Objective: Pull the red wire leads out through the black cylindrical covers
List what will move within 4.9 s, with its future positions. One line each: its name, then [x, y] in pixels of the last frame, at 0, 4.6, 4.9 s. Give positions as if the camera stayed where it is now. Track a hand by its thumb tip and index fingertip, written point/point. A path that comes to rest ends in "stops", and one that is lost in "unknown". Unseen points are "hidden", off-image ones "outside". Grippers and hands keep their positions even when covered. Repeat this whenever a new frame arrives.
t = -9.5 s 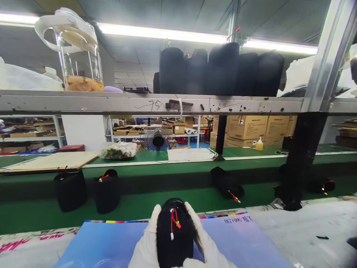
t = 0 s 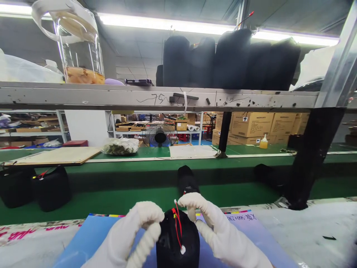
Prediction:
black fabric-covered cylinder with red wires: [178, 240] [124, 187] [124, 187]
black fabric-covered cylinder with red wires: [188, 181] [173, 245] [174, 244]
left hand: [150, 221]/[157, 215] [173, 256]/[159, 209] [163, 242]/[157, 205]

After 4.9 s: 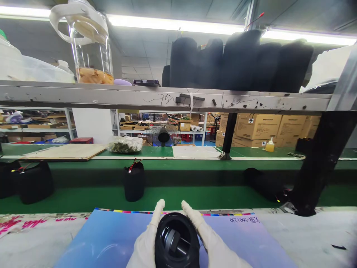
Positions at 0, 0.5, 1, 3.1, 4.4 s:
black fabric-covered cylinder with red wires: [177, 242] [178, 244] [179, 245] [177, 225] [175, 235]
left hand: [166, 239]/[160, 203] [175, 251]/[165, 204] [175, 252]/[173, 210] [163, 224]/[157, 197] [179, 262]/[166, 261]
right hand: [186, 205]/[172, 216] [185, 231]/[176, 211] [193, 238]/[177, 214] [188, 227]/[190, 197] [183, 265]/[180, 259]

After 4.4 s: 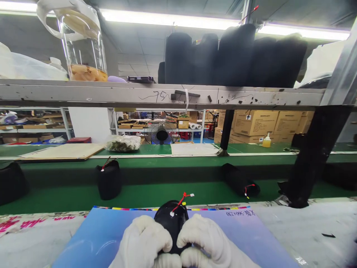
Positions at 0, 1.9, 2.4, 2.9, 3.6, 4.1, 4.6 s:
black fabric-covered cylinder with red wires: [172, 229] [175, 232] [172, 232] [171, 232] [172, 233] [181, 227] [182, 226]
right hand: [180, 257]/[177, 251] [181, 263]/[172, 242] [186, 264]/[176, 238] [187, 251]/[176, 232] [192, 249]/[185, 236] [186, 223]/[189, 192] [202, 246]/[195, 240]

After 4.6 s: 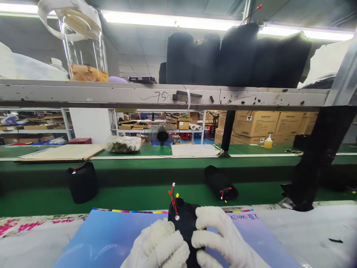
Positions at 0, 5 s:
black fabric-covered cylinder with red wires: [184, 231] [188, 239]
left hand: [181, 253]/[186, 251] [152, 225]/[155, 233]
right hand: [206, 253]/[198, 246] [208, 233]/[206, 254]

